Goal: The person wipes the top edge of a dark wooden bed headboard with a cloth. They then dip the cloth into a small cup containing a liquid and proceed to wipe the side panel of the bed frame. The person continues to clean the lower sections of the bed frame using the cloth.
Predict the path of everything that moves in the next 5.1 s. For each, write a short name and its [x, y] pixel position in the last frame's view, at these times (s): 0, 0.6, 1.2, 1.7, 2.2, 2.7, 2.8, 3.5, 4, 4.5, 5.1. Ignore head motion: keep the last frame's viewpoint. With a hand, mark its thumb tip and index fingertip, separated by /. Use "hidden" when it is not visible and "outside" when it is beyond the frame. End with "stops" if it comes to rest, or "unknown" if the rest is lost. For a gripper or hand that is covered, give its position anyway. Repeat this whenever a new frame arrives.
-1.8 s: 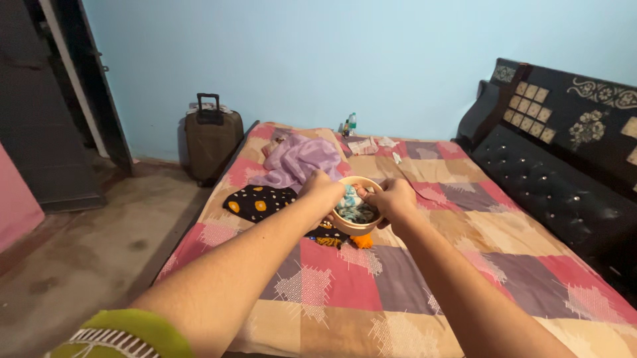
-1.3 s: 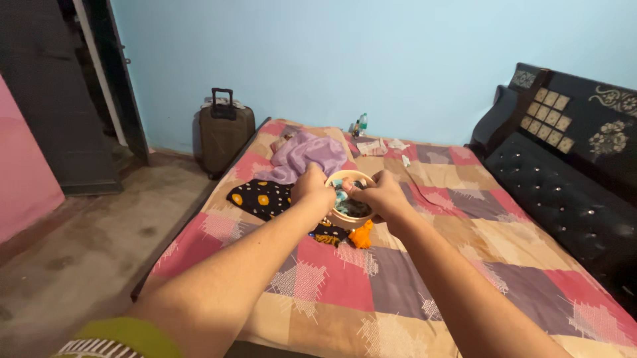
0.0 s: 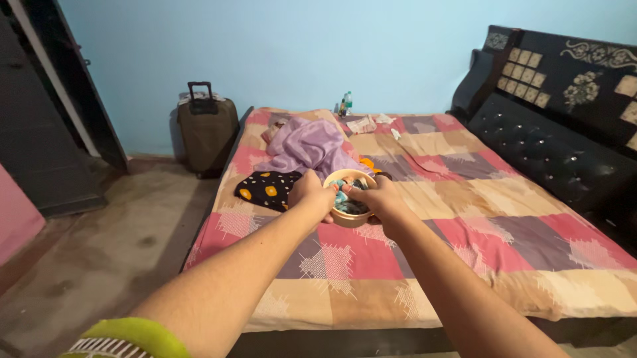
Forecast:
small beige plastic cup: [349, 198] [355, 216] [359, 242] [352, 278] [355, 348] outside outside outside outside outside outside
blue and white patterned cloth: [347, 197] [346, 217] [351, 236] [352, 256] [353, 293] outside outside outside outside outside outside
left hand: [337, 187]/[318, 188] [334, 210]/[320, 213] [341, 229]/[327, 228] [342, 250]/[332, 246] [342, 291]/[335, 285] outside/[333, 354] outside outside outside outside outside
right hand: [343, 187]/[355, 188] [341, 209]/[353, 199] [348, 231]/[361, 227] [349, 253]/[355, 250] [354, 299]/[355, 289] outside/[356, 354] outside/[356, 357] outside outside outside outside

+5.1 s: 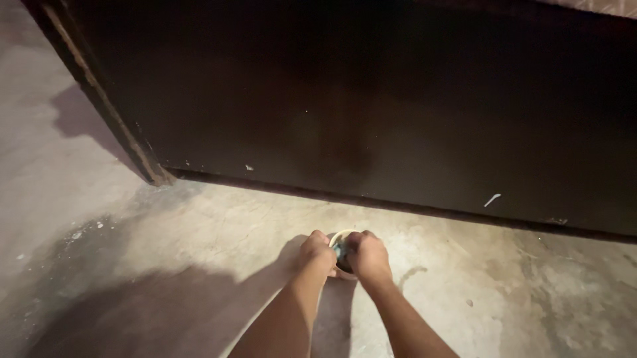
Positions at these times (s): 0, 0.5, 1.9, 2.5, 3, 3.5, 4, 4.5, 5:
small beige plastic cup: [344, 256] [376, 254] stops
blue and white patterned cloth: [342, 253] [370, 232] [393, 224] [386, 227] [382, 225] [380, 227] [382, 223] stops
left hand: [327, 248]/[329, 244] [365, 214]/[358, 221] [404, 224]/[388, 207] [385, 219]/[380, 213] [377, 213]/[379, 210] [376, 210]/[377, 208] [381, 202]/[382, 198] [380, 201]/[382, 194] [379, 210]/[371, 199]
right hand: [353, 252]/[347, 243] [378, 229]/[375, 224] [396, 196]/[385, 198] [388, 200]/[382, 197] [390, 183]/[372, 203] [385, 183]/[378, 204] [387, 180]/[380, 199] [391, 182]/[385, 198] [383, 192]/[369, 198]

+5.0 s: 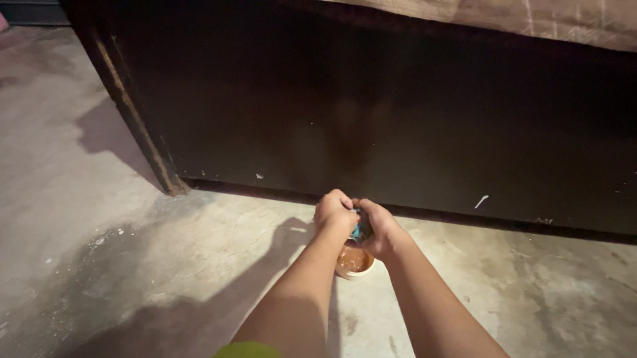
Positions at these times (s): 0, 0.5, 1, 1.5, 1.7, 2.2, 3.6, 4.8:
blue and white patterned cloth: [358, 226] [360, 228] [359, 231] [354, 236] [347, 226] [323, 136] [247, 108] [255, 86]
left hand: [357, 217]/[349, 208] [358, 206]/[360, 206] [357, 202]/[360, 201] [352, 206]/[353, 205] [345, 199]/[341, 195] [286, 128]/[297, 117] outside [136, 109]/[167, 46]
right hand: [360, 201]/[348, 206] [374, 192]/[365, 212] [375, 194]/[359, 209] [365, 198]/[351, 207] [353, 187]/[336, 196] [321, 127]/[345, 106] [255, 143]/[241, 114] [258, 128]/[255, 86]

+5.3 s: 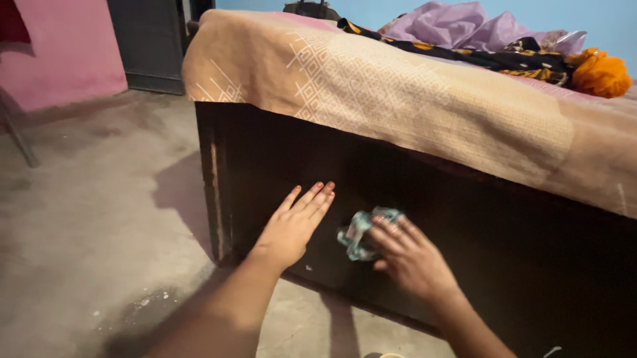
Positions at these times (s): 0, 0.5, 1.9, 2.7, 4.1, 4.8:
blue and white patterned cloth: [366, 233] [359, 248] [342, 172] [293, 189] [266, 149] [232, 148]
left hand: [297, 230]/[330, 192] [299, 232]/[331, 196] [267, 218]/[286, 175] [263, 223]/[279, 193] [241, 217]/[246, 177] [217, 228]/[217, 193]
right hand: [367, 265]/[371, 229] [360, 282]/[359, 241] [340, 208]/[355, 178] [291, 230]/[295, 194] [268, 189]/[279, 153] [239, 176]/[250, 139]

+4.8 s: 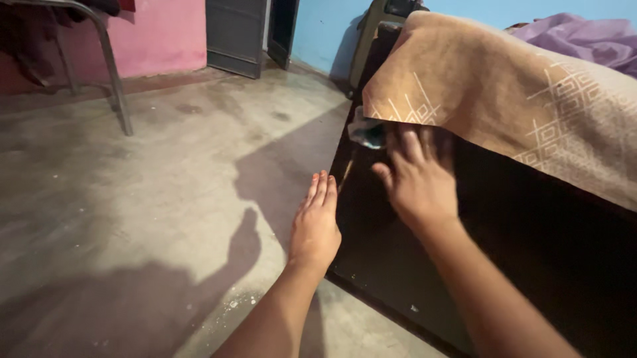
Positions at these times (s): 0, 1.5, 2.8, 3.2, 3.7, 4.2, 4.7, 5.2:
blue and white patterned cloth: [370, 132] [451, 281] [558, 276] [548, 260] outside outside [525, 273] outside
left hand: [324, 215]/[330, 177] [419, 227]/[458, 190] [460, 250]/[509, 223] [500, 280]/[534, 261] [535, 287]/[580, 268] [515, 282]/[561, 253] [506, 299]/[550, 281] [469, 291]/[523, 276]
right hand: [373, 165]/[392, 124] [475, 315]/[463, 285] [575, 316]/[567, 282] [557, 301]/[554, 270] outside outside [528, 318]/[533, 295] [585, 334]/[585, 343]

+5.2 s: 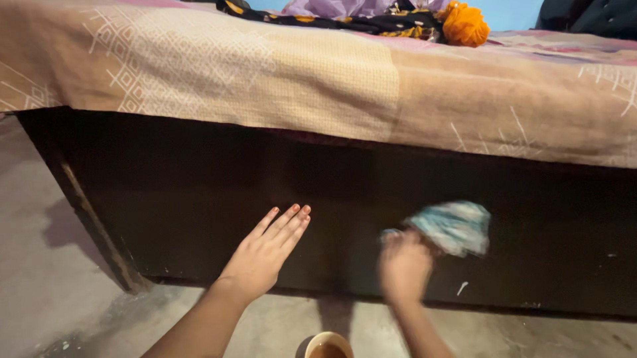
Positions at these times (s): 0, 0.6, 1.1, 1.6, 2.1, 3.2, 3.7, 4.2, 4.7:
blue and white patterned cloth: [448, 228] [447, 206] [352, 275] [385, 186] [353, 190] [463, 214] [523, 195] [467, 222] [430, 266]
left hand: [268, 249]/[304, 215] [270, 244]/[298, 206] [265, 245]/[295, 204] [319, 197]/[321, 182] [357, 199]/[352, 170] [437, 236]/[425, 209] [407, 202]/[410, 201] [396, 229]/[413, 211] [394, 228]/[419, 198]
right hand: [393, 238]/[404, 244] [390, 221]/[409, 205] [386, 297]/[371, 279] [408, 218]/[402, 187] [367, 214]/[373, 143] [473, 212]/[486, 189] [497, 211]/[538, 189] [483, 257]/[462, 235] [443, 292]/[429, 278]

